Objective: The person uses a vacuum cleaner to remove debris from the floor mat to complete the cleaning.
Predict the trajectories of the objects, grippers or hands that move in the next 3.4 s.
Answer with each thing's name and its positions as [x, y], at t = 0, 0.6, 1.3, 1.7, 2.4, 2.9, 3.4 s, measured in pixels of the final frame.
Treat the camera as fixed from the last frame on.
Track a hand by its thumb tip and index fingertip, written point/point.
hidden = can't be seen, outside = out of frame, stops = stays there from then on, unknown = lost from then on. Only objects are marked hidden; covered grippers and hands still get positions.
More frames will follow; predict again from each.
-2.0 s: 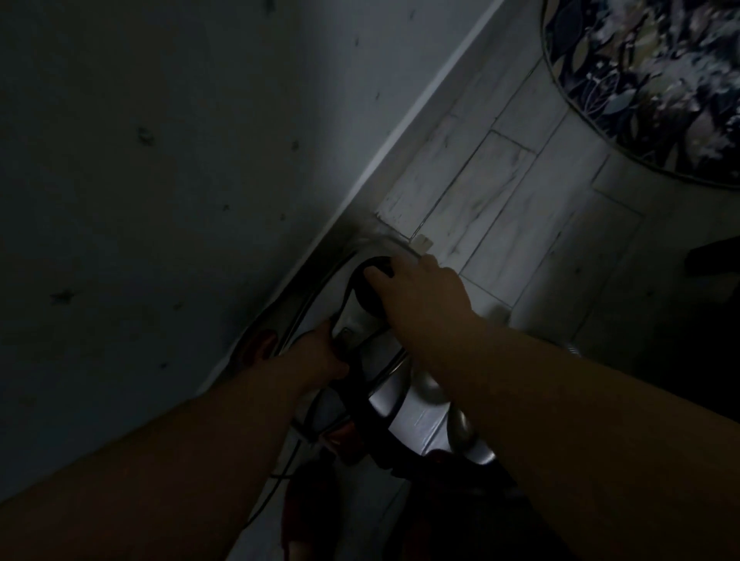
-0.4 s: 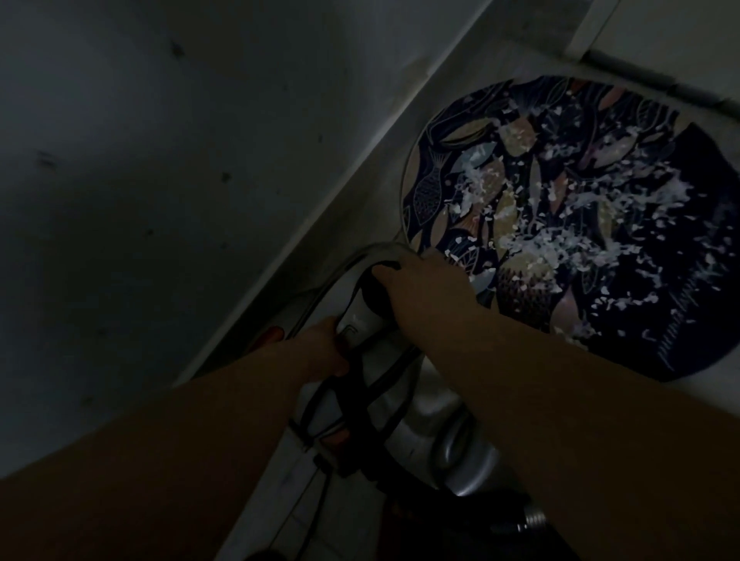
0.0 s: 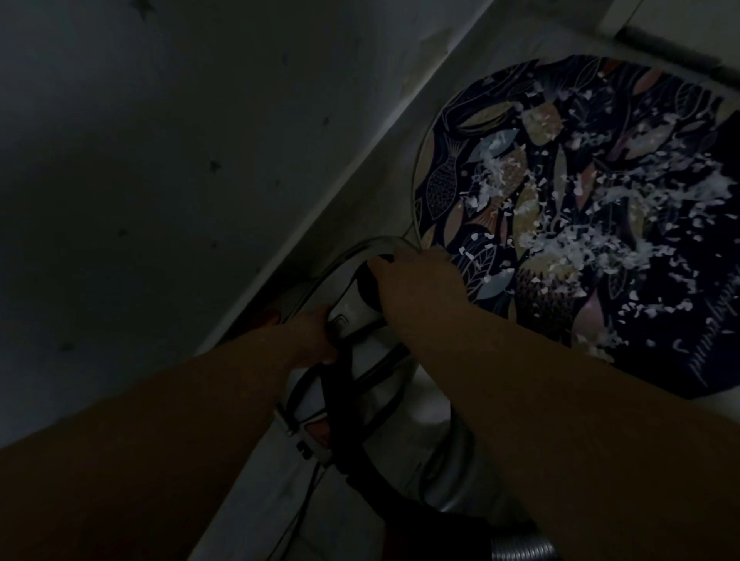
grey canister vacuum cleaner: [345, 333] [344, 338] [362, 337] stops
vacuum hose with black nozzle handle: [349, 445] [349, 445] [333, 424] [351, 442] [387, 432] [419, 219] [346, 238]
left hand: [330, 360]/[330, 316] [322, 356]/[319, 309] [312, 431]/[300, 366] [328, 452]/[317, 380] [344, 444]/[322, 361] [335, 350]/[296, 283] [311, 347]/[269, 306]
right hand: [387, 267]/[379, 255] [369, 320]/[365, 304] [317, 463]/[343, 389] [364, 482]/[372, 409] [397, 457]/[381, 385] [419, 250]/[410, 162] [349, 246]/[339, 190]

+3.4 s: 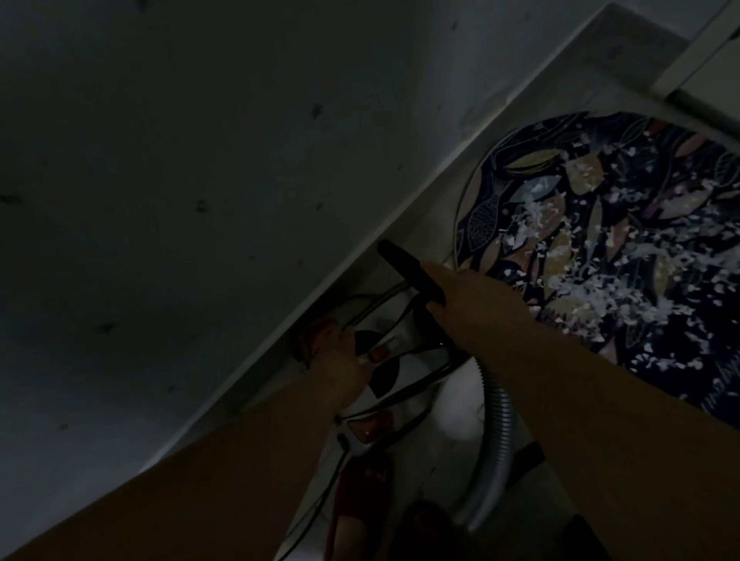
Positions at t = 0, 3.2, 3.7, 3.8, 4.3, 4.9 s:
vacuum hose with black nozzle handle: [423, 283] [645, 146] hidden hidden hidden hidden
left hand: [374, 361]/[340, 321] [564, 190]/[520, 176] outside unknown
right hand: [426, 291]/[422, 245] [633, 182]/[657, 86] unknown

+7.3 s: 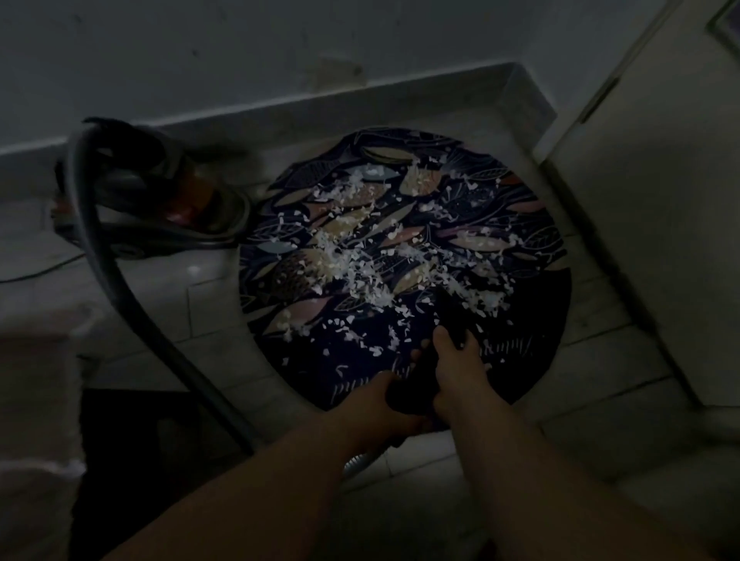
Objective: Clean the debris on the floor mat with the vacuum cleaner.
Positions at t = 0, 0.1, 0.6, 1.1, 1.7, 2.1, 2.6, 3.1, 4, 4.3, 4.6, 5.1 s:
vacuum hose with black nozzle handle: [428, 364] [441, 367] [454, 346] [449, 334] [451, 343] [446, 345] [463, 427] [464, 474] [432, 493] [426, 508] [458, 520] [459, 508]
left hand: [434, 422]/[417, 394] [447, 417]/[433, 394] [454, 377]/[445, 367] [450, 367]/[442, 351] [451, 378]/[442, 359] [445, 381]/[438, 355] [456, 482]/[450, 438] [458, 528]/[440, 483] [428, 553]/[423, 516] outside/[408, 529] outside/[438, 541] outside/[440, 529]
right hand: [434, 328]/[453, 326] [450, 331]/[466, 329] [467, 317]/[485, 312] [464, 303]/[476, 296] [469, 311]/[488, 307] [467, 313]/[483, 311] [492, 390]/[498, 382] [476, 441]/[503, 431] [441, 463]/[474, 451] [433, 477]/[465, 465] [468, 487]/[496, 482] [469, 479]/[500, 471]

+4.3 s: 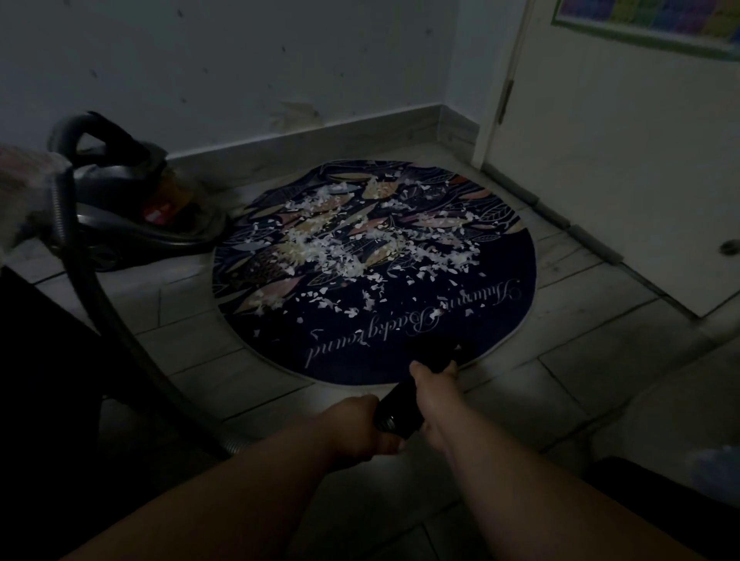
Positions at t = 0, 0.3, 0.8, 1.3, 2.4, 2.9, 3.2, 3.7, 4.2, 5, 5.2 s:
vacuum hose with black nozzle handle: [408, 396] [449, 405] [447, 391] [370, 371] [396, 346] [372, 331] [365, 341] [336, 341] [307, 366] [278, 353] [313, 346]
left hand: [407, 443]/[390, 418] [445, 448]/[427, 424] [444, 434]/[428, 412] [371, 422]/[358, 401] [386, 392]/[377, 363] [365, 369]/[362, 335] [355, 382]/[345, 352] [331, 385]/[319, 358] [303, 409]/[292, 382] [273, 387]/[264, 367] [310, 382]/[297, 357]
right hand: [412, 364]/[449, 363] [454, 372]/[488, 377] [453, 360]/[489, 362] [371, 339]/[407, 336] [393, 333]/[435, 320] [364, 313]/[407, 302] [358, 325]/[403, 310] [330, 329]/[371, 307] [297, 349]/[337, 323] [270, 335]/[308, 312] [308, 327]/[348, 309]

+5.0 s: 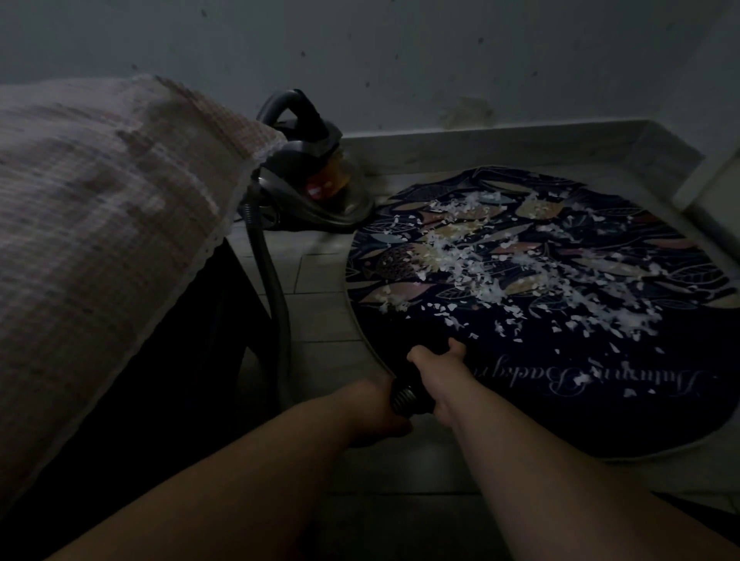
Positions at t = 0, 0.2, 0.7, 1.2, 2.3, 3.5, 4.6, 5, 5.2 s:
vacuum hose with black nozzle handle: [415, 377] [453, 383] [539, 390] [523, 375] [425, 349] [497, 354] [515, 340] [476, 334] [475, 336]
left hand: [409, 418]/[400, 387] [449, 429]/[436, 389] [535, 437]/[518, 392] [521, 417]/[512, 369] [423, 391]/[410, 365] [498, 390]/[482, 359] [515, 374]/[498, 347] [480, 371]/[460, 342] [476, 372]/[458, 344]
right hand: [411, 354]/[451, 339] [453, 360]/[496, 350] [542, 369]/[594, 373] [524, 352]/[571, 348] [420, 331]/[455, 320] [500, 333]/[542, 331] [520, 320]/[565, 319] [475, 315]/[512, 309] [475, 317]/[514, 311]

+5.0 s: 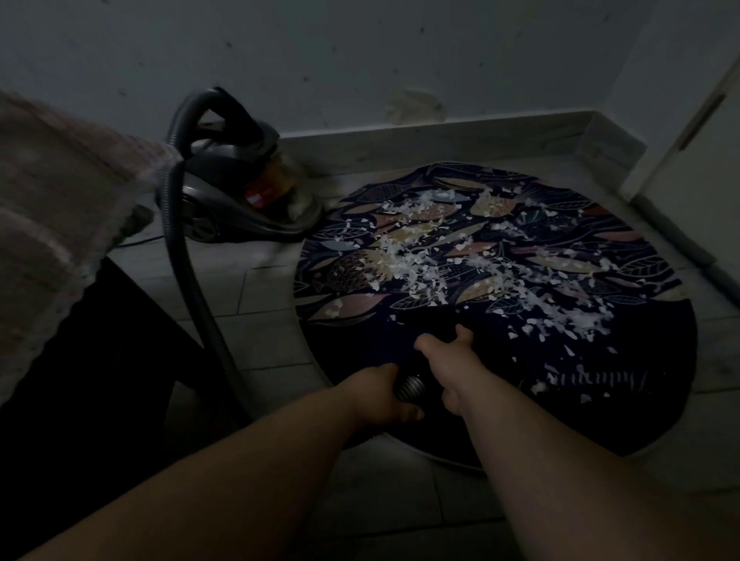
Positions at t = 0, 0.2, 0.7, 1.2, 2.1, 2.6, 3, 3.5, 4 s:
vacuum hose with black nozzle handle: [421, 362] [419, 365] [426, 360] [389, 358] [384, 340] [371, 344] [356, 348] [366, 348] [462, 400]
left hand: [423, 410]/[404, 372] [419, 411]/[402, 374] [425, 411]/[409, 376] [389, 407]/[373, 374] [380, 380]/[368, 350] [371, 384]/[355, 361] [356, 391]/[341, 370] [365, 389]/[352, 362] [460, 449]/[449, 404]
right hand: [418, 341]/[460, 328] [419, 344]/[462, 331] [427, 339]/[467, 327] [385, 337]/[426, 321] [387, 321]/[427, 312] [368, 324]/[405, 311] [353, 330]/[390, 313] [366, 329]/[406, 316] [464, 373]/[511, 369]

